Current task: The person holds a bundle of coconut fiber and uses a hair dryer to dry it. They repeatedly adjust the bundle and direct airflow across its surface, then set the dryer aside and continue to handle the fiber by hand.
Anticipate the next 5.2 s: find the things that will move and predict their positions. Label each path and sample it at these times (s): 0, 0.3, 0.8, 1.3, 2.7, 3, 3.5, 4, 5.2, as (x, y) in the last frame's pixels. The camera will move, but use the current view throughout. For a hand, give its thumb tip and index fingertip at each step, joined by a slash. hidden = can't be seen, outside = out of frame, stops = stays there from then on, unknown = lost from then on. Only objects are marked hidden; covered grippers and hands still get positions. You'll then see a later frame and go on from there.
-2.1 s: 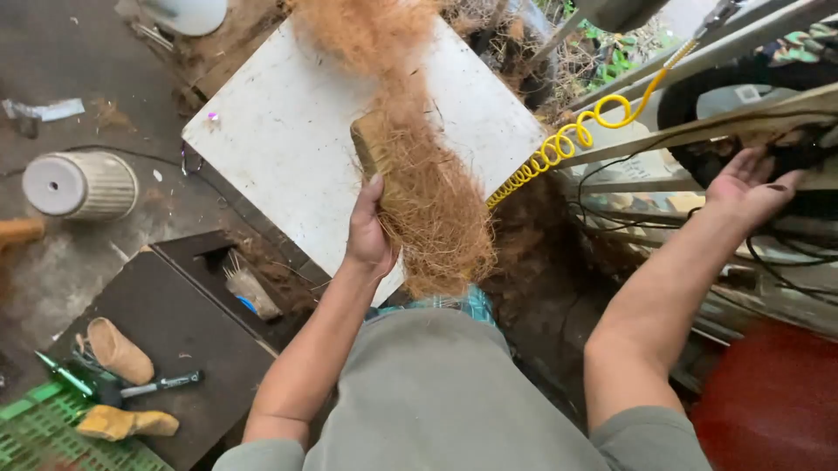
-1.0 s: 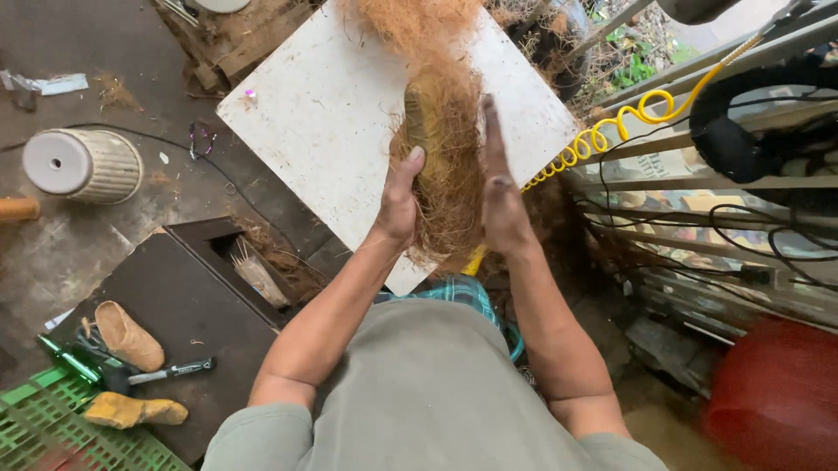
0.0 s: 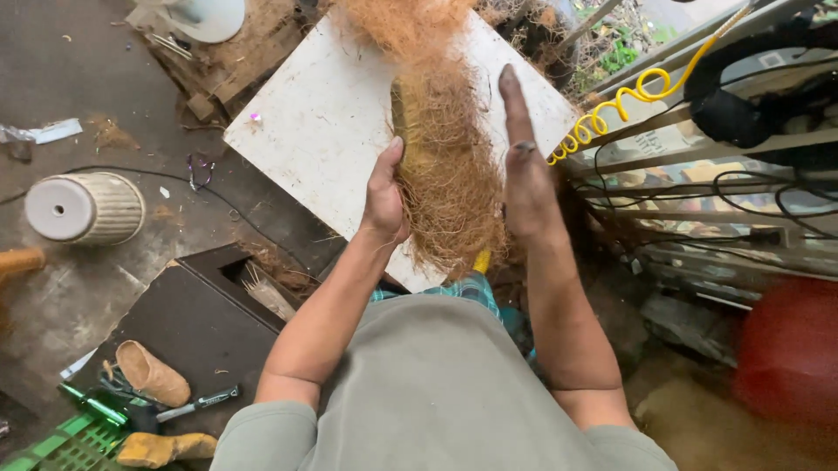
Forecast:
shoe last wrapped in coconut fiber: (443, 167) (439, 163) (432, 155) (445, 176) (449, 135) (472, 127) (467, 202) (471, 229) (493, 243)
left hand: (396, 141)/(425, 141) (398, 132)/(434, 128) (384, 114)/(423, 113) (403, 135)/(437, 145) (434, 103)/(398, 105) (371, 96)/(357, 89) (458, 130)/(459, 119) (462, 263)/(477, 235) (455, 185)/(493, 204)
right hand: (528, 150)/(506, 75) (520, 143)/(482, 84) (524, 162)/(468, 100) (533, 125)/(480, 62) (479, 127)/(481, 107) (519, 115)/(505, 99) (494, 176)/(464, 161) (487, 190)/(468, 136) (459, 176)/(483, 181)

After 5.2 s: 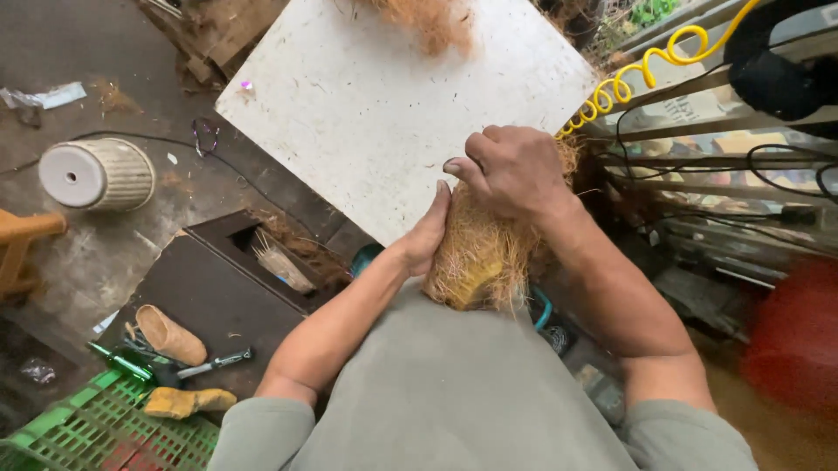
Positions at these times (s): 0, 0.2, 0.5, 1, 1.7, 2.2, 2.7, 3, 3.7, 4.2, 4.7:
shoe last wrapped in coconut fiber: (487, 233) (491, 238) (498, 243) (496, 235) (504, 232) (504, 234) (493, 202) (491, 200) (494, 182) (470, 143) (471, 140)
left hand: (448, 170)/(492, 187) (445, 176)/(468, 182) (442, 184)/(476, 194) (450, 186)/(490, 208) (430, 185)/(433, 153) (459, 199)/(487, 208) (444, 176)/(488, 186) (449, 172)/(492, 183) (437, 154)/(476, 147) (428, 152)/(461, 154) (411, 138)/(483, 127)
right hand: (449, 163)/(479, 165) (454, 191)/(459, 137) (438, 205)/(465, 196) (447, 188)/(485, 186) (460, 178)/(491, 186) (450, 183)/(486, 183) (494, 124)/(491, 118) (542, 87)/(493, 95) (480, 84)/(494, 98) (575, 130)/(570, 59) (559, 118)/(533, 62)

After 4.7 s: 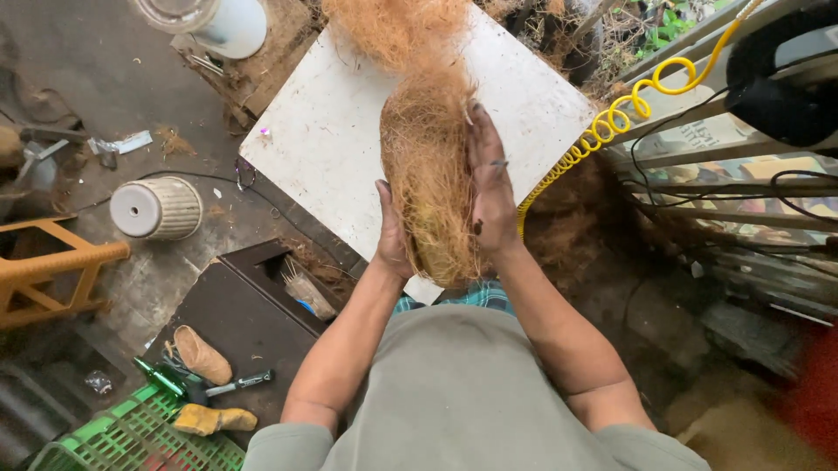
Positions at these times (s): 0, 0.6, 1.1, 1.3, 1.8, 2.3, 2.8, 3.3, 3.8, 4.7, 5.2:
shoe last wrapped in coconut fiber: (429, 181) (409, 168) (403, 160) (438, 159) (448, 146) (418, 151) (407, 170) stops
large pile of loose coconut fiber: (397, 29) (397, 29) (397, 29) (397, 29) (397, 29) (397, 29) (397, 29) (425, 31) (396, 42) (350, 60) (350, 60)
smaller clump of coconut fiber: hidden hidden hidden hidden hidden hidden hidden (443, 48) (574, 89) (440, 140) (330, 71)
left hand: (377, 179)/(451, 166) (363, 175)/(425, 158) (358, 169)/(417, 149) (379, 159)/(441, 147) (423, 184)/(421, 174) (426, 205)/(389, 187) (395, 211)/(358, 190) (391, 58)/(414, 26) unknown
right hand: (496, 161)/(480, 109) (483, 190)/(475, 154) (470, 175)/(453, 139) (475, 153)/(434, 134) (467, 143)/(443, 136) (414, 148)/(416, 151) (423, 83)/(427, 25) (449, 39)/(445, 45) (566, 95)/(587, 70) (467, 163)/(463, 147) (537, 145)/(539, 133)

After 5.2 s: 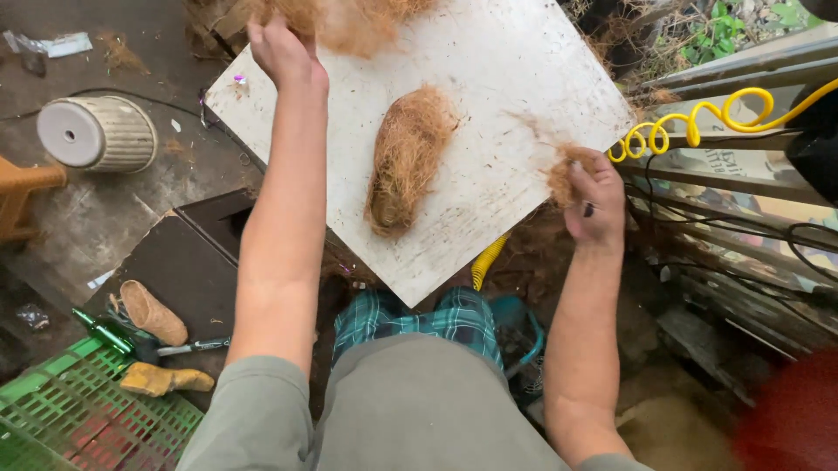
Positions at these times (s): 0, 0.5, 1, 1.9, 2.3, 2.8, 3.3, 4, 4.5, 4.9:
smaller clump of coconut fiber: (327, 21) (324, 47) stops
small tuft of coconut fiber: (562, 178) (459, 161) (431, 151) (440, 162) hidden hidden hidden hidden hidden hidden
left hand: (283, 24)/(258, 12) (407, 124)/(382, 104) (397, 142)/(382, 120) (428, 122)/(422, 122) (433, 168)/(434, 130) (431, 181)/(435, 127) (421, 186)/(429, 119) (406, 168)/(367, 132) (402, 220)/(361, 175) (395, 220)/(371, 180)
right hand: (567, 167)/(572, 153) (466, 156)/(466, 144) (458, 164)/(459, 164) (441, 180)/(449, 175) (449, 173)/(446, 176) (447, 167)/(446, 165) (447, 134)/(445, 135) (430, 174)/(445, 141) (411, 181)/(425, 144) (421, 176)/(439, 145)

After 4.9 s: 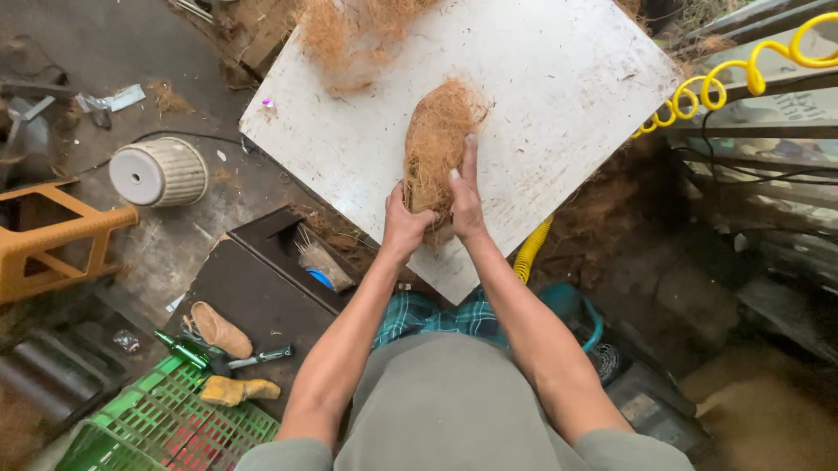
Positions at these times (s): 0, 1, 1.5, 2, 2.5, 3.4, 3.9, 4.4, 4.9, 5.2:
shoe last wrapped in coconut fiber: (437, 154) (483, 173) (485, 160) (495, 144) (545, 9) outside outside outside outside outside
metal spray gun with canister: hidden outside outside outside outside (764, 179) (727, 188) (714, 192) (764, 171) (789, 163)
yellow coiled air hose: (700, 96) (700, 96) (700, 96) (657, 140) (674, 178) (602, 246) (611, 255) (613, 254) (622, 243) (621, 249)
left hand: (432, 218)/(404, 181) (468, 281)/(419, 214) (471, 270)/(436, 204) (479, 246)/(432, 180) (508, 149)/(459, 71) (568, 96)/outside (561, 97)/outside (552, 90)/outside (534, 116)/(507, 19) (534, 119)/(507, 25)
right hand: (453, 171)/(469, 136) (545, 131)/(557, 74) outside outside unknown

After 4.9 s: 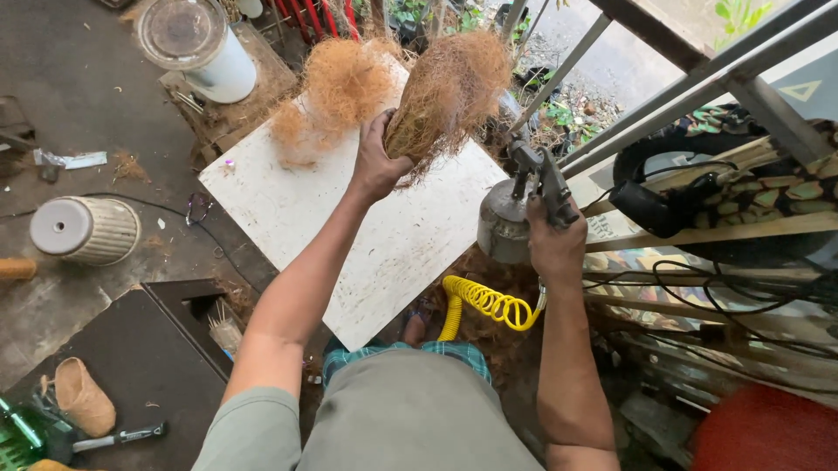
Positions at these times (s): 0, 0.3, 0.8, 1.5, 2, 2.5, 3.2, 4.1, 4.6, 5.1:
shoe last wrapped in coconut fiber: (443, 99) (445, 105) (448, 106) (446, 112) (445, 104) (436, 102) (425, 98) (416, 133) (417, 141) (420, 148)
metal spray gun with canister: (524, 203) (535, 200) (523, 209) (541, 193) (509, 231) (496, 236) (497, 228) (532, 197) (541, 192) (507, 215)
yellow coiled air hose: (491, 301) (491, 307) (495, 306) (501, 297) (499, 313) (493, 311) (493, 313) (517, 301) (526, 293) (517, 299)
left hand: (406, 165)/(393, 113) (407, 169)/(394, 117) (413, 168)/(396, 116) (409, 172)/(396, 120) (414, 170)/(403, 123) (416, 170)/(402, 129) (400, 172)/(376, 115) (371, 197)/(364, 132) (363, 203)/(360, 142) (370, 198)/(374, 139)
right hand: (536, 194)/(531, 212) (549, 192)/(535, 211) (539, 203)/(535, 222) (563, 187)/(557, 210) (519, 222)/(517, 240) (503, 242)/(500, 234) (507, 233)/(505, 234) (558, 183)/(550, 201) (558, 187)/(555, 205) (516, 219)/(519, 219)

